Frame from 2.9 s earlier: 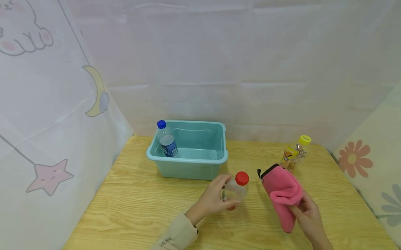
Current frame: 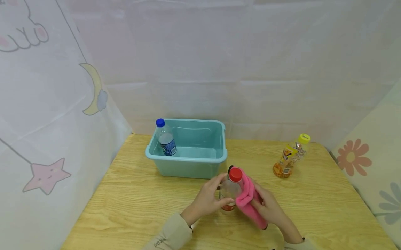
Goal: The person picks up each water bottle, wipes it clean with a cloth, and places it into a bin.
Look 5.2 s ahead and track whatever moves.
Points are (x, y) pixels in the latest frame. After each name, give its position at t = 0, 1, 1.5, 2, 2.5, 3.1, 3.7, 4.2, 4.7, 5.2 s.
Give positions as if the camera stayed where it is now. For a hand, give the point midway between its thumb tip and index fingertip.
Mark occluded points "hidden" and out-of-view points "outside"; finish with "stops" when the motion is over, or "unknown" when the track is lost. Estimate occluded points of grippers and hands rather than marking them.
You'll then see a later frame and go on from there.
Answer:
pink cloth with black trim: (249, 197) (248, 210) (248, 209) (252, 200) (254, 192) (254, 186) (250, 186) (246, 187) (245, 189) (246, 192)
right hand: (252, 188) (246, 193) (247, 194) (256, 191) (262, 186) (263, 181) (257, 181) (252, 181) stops

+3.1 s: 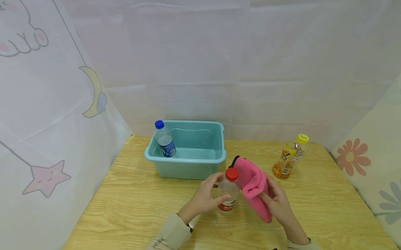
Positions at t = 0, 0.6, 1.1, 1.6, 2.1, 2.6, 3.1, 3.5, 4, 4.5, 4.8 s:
pink cloth with black trim: (253, 187) (248, 187) (245, 188) (244, 189) (245, 192) (246, 197) (245, 203) (246, 208) (246, 209) (249, 205) (251, 199)
right hand: (262, 181) (256, 182) (250, 181) (249, 183) (248, 183) (248, 187) (246, 190) (245, 192) (245, 193) (252, 191) (256, 187)

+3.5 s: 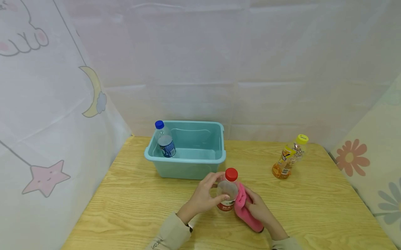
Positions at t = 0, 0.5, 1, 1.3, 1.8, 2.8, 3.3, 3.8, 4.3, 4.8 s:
pink cloth with black trim: (246, 208) (245, 209) (249, 205) (251, 199) (251, 189) (245, 189) (245, 192) (245, 200) (245, 207) (247, 210)
right hand: (245, 193) (244, 193) (252, 191) (256, 187) (259, 181) (252, 184) (251, 185) (248, 188) (245, 192) (246, 194)

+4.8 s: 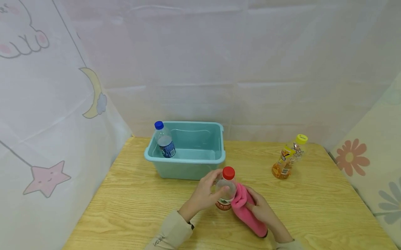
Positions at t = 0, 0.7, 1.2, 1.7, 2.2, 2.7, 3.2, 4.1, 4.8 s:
pink cloth with black trim: (247, 210) (250, 205) (251, 196) (251, 189) (249, 186) (246, 188) (245, 191) (246, 203) (246, 208)
right hand: (246, 194) (253, 191) (256, 187) (259, 182) (257, 180) (253, 181) (250, 183) (246, 190) (245, 192)

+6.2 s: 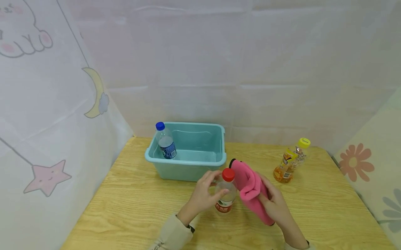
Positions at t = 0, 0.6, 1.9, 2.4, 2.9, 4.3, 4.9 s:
pink cloth with black trim: (251, 190) (247, 187) (246, 200) (246, 207) (247, 211) (251, 212) (251, 195)
right hand: (259, 182) (253, 181) (247, 188) (244, 192) (243, 194) (251, 196) (258, 187)

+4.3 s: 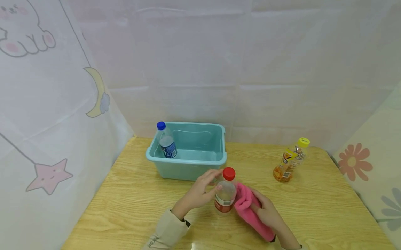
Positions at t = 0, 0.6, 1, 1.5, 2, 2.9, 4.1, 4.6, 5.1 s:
pink cloth with black trim: (251, 211) (251, 194) (249, 187) (246, 186) (243, 189) (245, 201) (246, 213) (247, 214) (251, 202)
right hand: (251, 195) (258, 185) (258, 181) (254, 181) (250, 183) (246, 189) (244, 196) (248, 197) (256, 190)

